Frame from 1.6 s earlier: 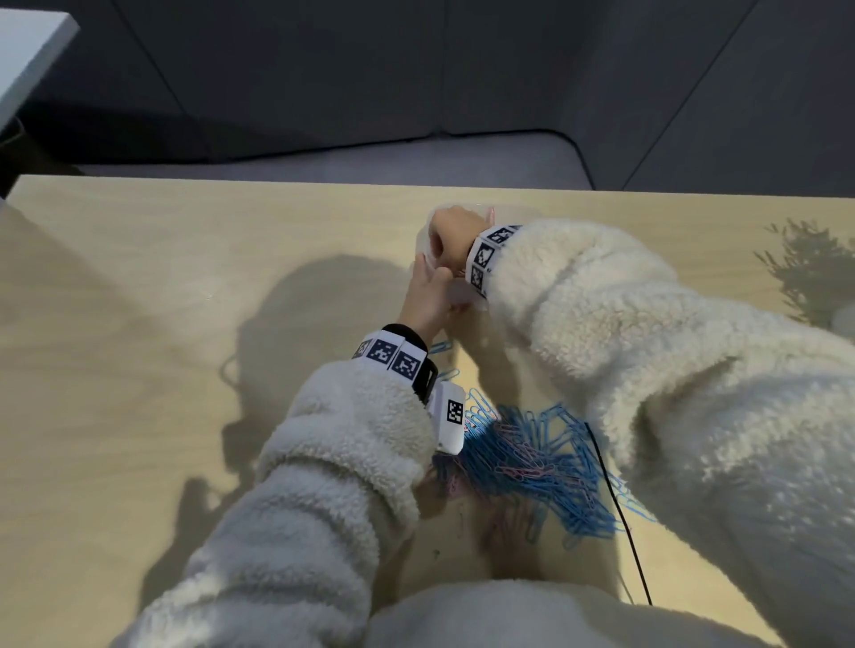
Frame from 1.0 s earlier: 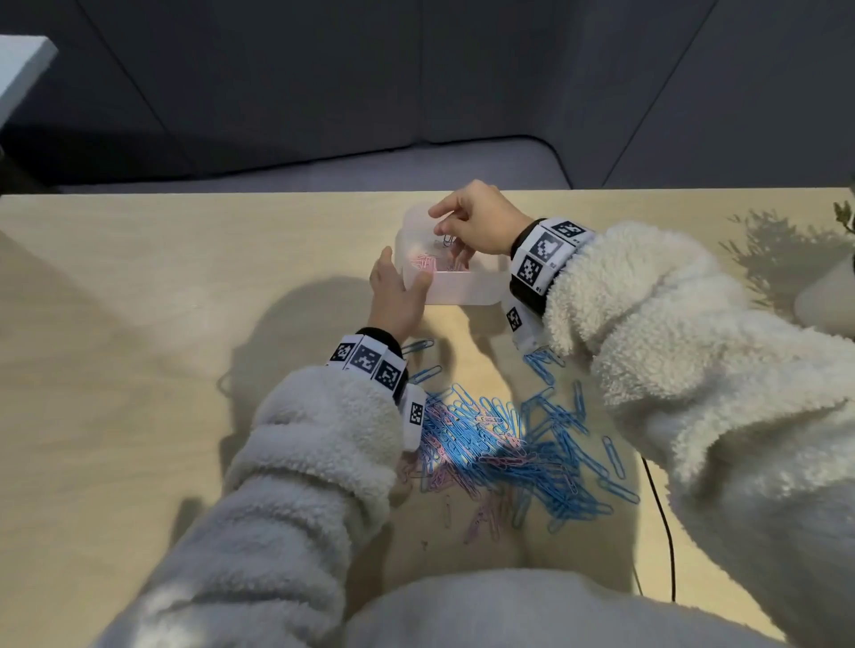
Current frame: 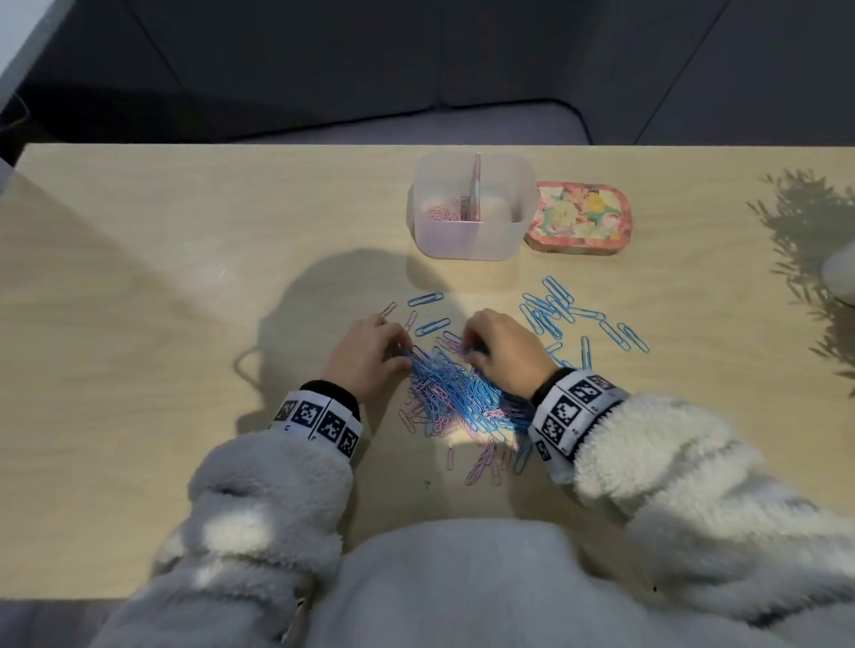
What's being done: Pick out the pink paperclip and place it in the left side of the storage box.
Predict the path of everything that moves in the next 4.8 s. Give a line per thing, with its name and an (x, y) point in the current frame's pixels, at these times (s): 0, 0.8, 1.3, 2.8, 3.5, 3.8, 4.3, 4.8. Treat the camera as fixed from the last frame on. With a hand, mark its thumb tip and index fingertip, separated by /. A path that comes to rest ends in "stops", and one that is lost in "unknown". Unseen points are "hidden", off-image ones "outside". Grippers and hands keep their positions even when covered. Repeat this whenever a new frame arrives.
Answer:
pink paperclip: (387, 310) (387, 310) (387, 310) hidden (439, 173) hidden hidden hidden
pink paperclip: hidden (409, 365) (408, 369) (387, 368) hidden hidden hidden hidden
left hand: (414, 360)/(409, 349) (403, 366)/(403, 353) (402, 358)/(398, 357) (378, 362)/(374, 359) (370, 358)/(378, 353) (391, 317)/(399, 307) (451, 186)/(454, 183) (350, 307)/(366, 302)
right hand: (471, 357)/(467, 352) (477, 343)/(474, 342) (467, 311)/(462, 325) (410, 358)/(414, 355) (442, 165)/(448, 172) (450, 166)/(448, 180) (517, 239)/(494, 238) (452, 349)/(457, 344)

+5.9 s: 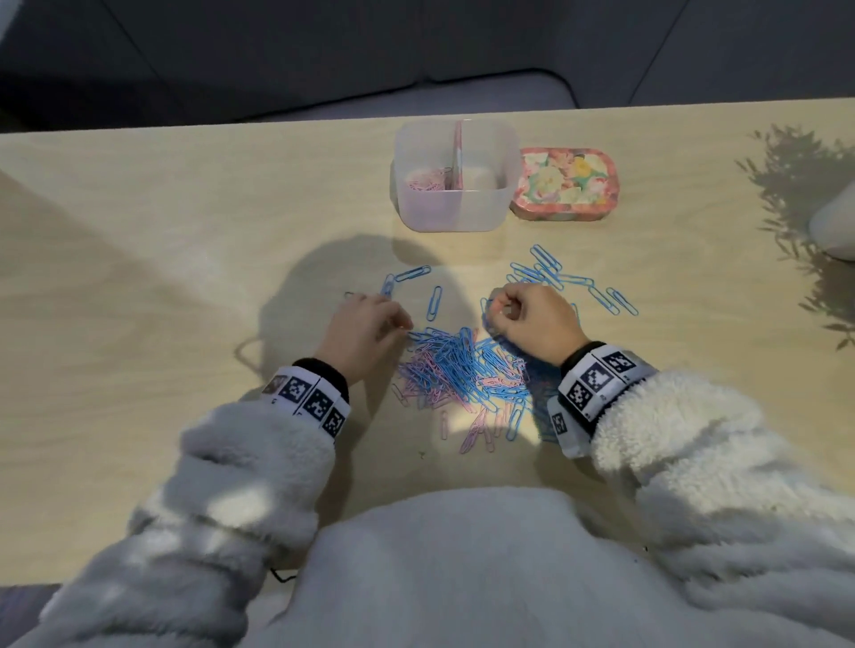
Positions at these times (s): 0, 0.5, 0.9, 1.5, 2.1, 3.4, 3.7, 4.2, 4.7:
left hand: (405, 327)/(406, 325) (431, 365)/(426, 347) (408, 317)/(413, 311) (429, 351)/(423, 343) (375, 296)/(371, 293) (385, 269)/(390, 262) (388, 338)/(398, 339) (381, 363)/(381, 360) (388, 366)/(382, 360)
right hand: (494, 316)/(495, 320) (485, 344)/(486, 344) (521, 298)/(510, 298) (448, 366)/(441, 356) (454, 347)/(456, 341) (449, 318)/(442, 316) (430, 356)/(441, 348) (457, 367)/(459, 361) (416, 387)/(427, 386)

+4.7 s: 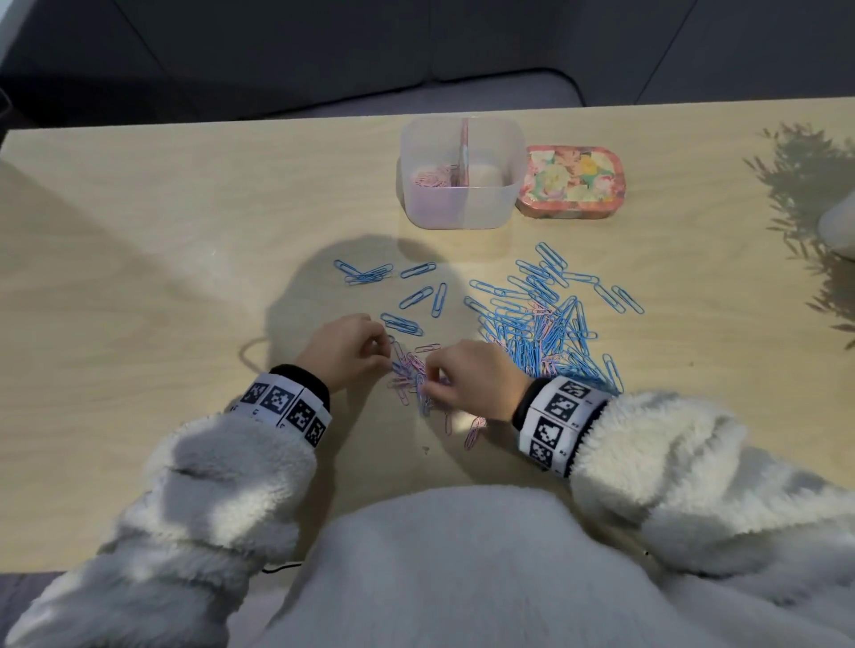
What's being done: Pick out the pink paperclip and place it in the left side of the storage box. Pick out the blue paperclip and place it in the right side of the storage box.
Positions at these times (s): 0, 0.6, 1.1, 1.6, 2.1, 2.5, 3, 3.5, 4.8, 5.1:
bunch of pink paperclips: hidden (424, 369) (427, 372) (442, 380) (443, 382) (448, 384) (449, 394) (439, 378) (436, 178) (436, 178)
left hand: (393, 362)/(386, 355) (375, 341)/(377, 340) (413, 376)/(413, 353) (438, 422)/(424, 364) (441, 419)/(418, 361) (441, 421)/(429, 363) (454, 440)/(428, 367) (438, 389)/(435, 369) (426, 200)/(428, 197) (430, 147)/(433, 144)
right hand: (420, 383)/(431, 382) (464, 355)/(461, 357) (441, 358)/(430, 353) (502, 356)/(501, 353) (488, 395)/(488, 388) (486, 434)/(492, 397) (456, 442)/(459, 368) (477, 396)/(470, 383) (450, 127)/(442, 144) (498, 189)/(481, 180)

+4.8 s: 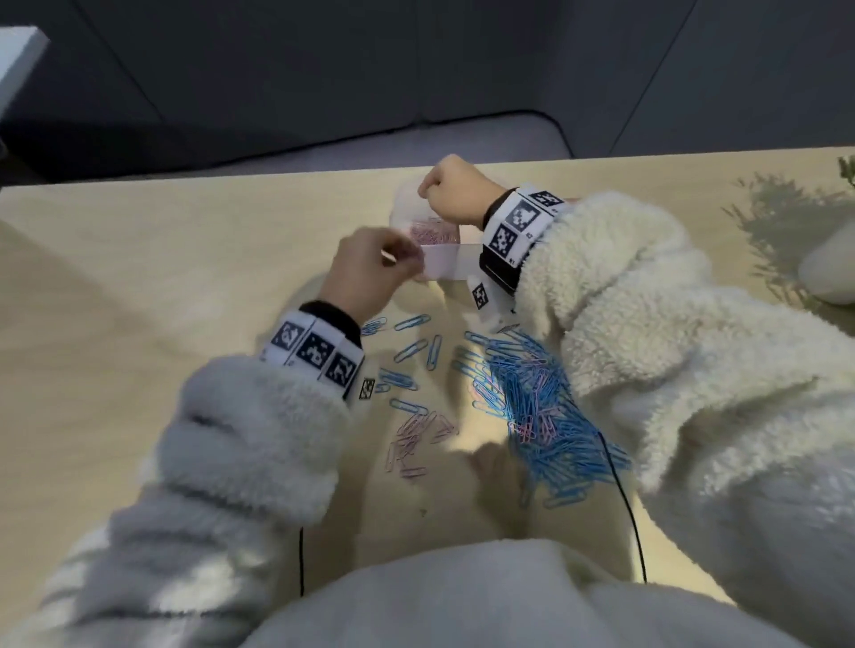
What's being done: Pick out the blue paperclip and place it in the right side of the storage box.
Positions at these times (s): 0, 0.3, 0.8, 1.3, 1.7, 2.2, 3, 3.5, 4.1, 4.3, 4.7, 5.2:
bunch of pink paperclips: (417, 438) (417, 438) (417, 438) (417, 438) (429, 445) (437, 445) (432, 444) (418, 361) (444, 234) (439, 235) (428, 237) (428, 237)
left hand: (419, 261)/(422, 257) (422, 206)/(425, 202) (447, 215)/(439, 214) (419, 466)/(394, 417) (419, 492)/(410, 418) (428, 456)/(425, 443) (430, 448)/(431, 441) (426, 371)/(429, 366) (438, 221)/(434, 231) (444, 213)/(435, 225) (482, 410)/(486, 400) (431, 366)/(433, 362)
right hand: (442, 189)/(434, 202) (490, 250)/(473, 240) (486, 412)/(495, 420) (466, 458)/(483, 448) (463, 465)/(466, 423) (450, 448)/(447, 440) (463, 435)/(455, 433) (443, 215)/(427, 217) (531, 288)/(526, 303) (531, 368)/(530, 372) (549, 403)/(542, 392) (505, 428)/(526, 427)

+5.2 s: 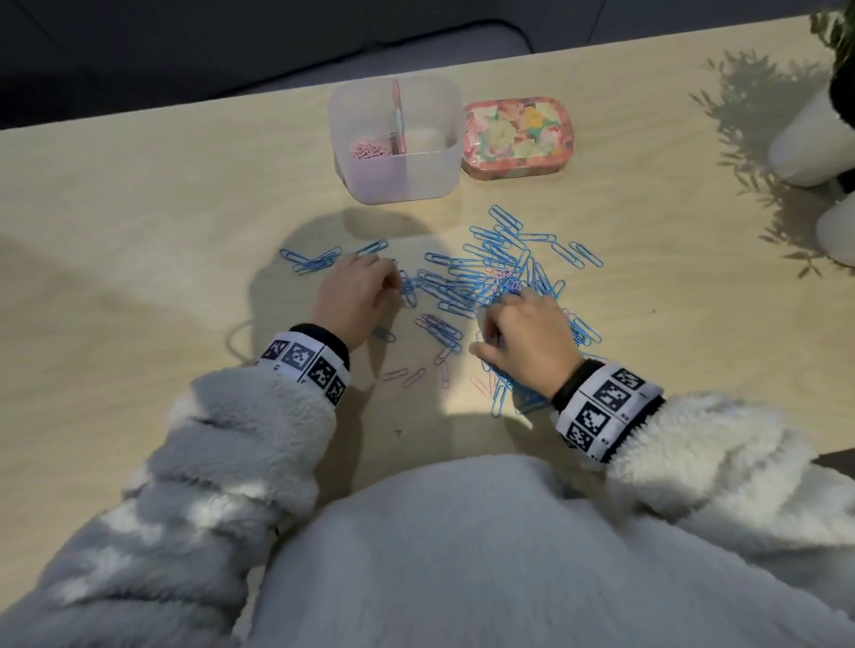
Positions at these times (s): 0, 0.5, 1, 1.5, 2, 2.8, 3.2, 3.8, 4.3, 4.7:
small bunch of pink paperclips: hidden hidden (424, 361) (435, 359) (431, 366) (406, 178) (372, 137) (372, 150) stops
left hand: (392, 292)/(394, 288) (448, 336)/(443, 324) (399, 305)/(402, 288) (421, 371)/(423, 351) (435, 376)/(424, 366) (402, 380)/(398, 376) (401, 336)/(425, 331) (448, 360)/(449, 353) (441, 353)/(444, 349) (442, 342)/(450, 336)
right hand: (472, 344)/(493, 342) (507, 302)/(511, 292) (483, 375)/(485, 375) (449, 351)/(454, 353) (443, 368)/(441, 367) (403, 189)/(410, 189) (376, 126)/(374, 127) (502, 380)/(497, 389) (516, 385)/(513, 392) (534, 330)/(520, 316)

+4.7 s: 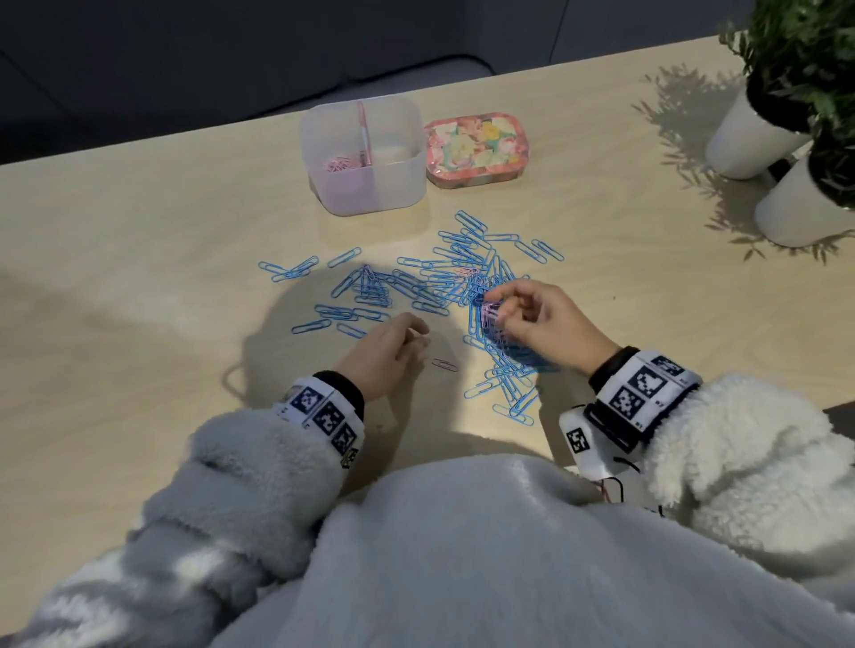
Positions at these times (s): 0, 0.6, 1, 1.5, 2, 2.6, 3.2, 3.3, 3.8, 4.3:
few pink paperclips: (493, 311) (481, 306) (491, 272) (452, 250) (379, 267) (409, 268) (463, 293) (465, 293) (521, 265) (477, 282)
pink paperclip: (444, 365) (454, 368) (391, 313) hidden hidden hidden hidden hidden hidden hidden
left hand: (417, 337)/(424, 332) (458, 363)/(448, 355) (387, 284)/(391, 294) (366, 260)/(354, 266) (364, 268)/(362, 276) (356, 250)/(362, 268) (436, 291)/(434, 290) (423, 292)/(420, 289) (449, 271)/(447, 276) (410, 275)/(415, 274)
right hand: (501, 320)/(487, 307) (478, 307)/(489, 312) (496, 275)/(497, 275) (451, 241)/(452, 240) (379, 268)/(379, 268) (406, 267)/(424, 276) (467, 295)/(465, 296) (469, 295)/(471, 292) (527, 263)/(521, 257) (479, 281)/(486, 288)

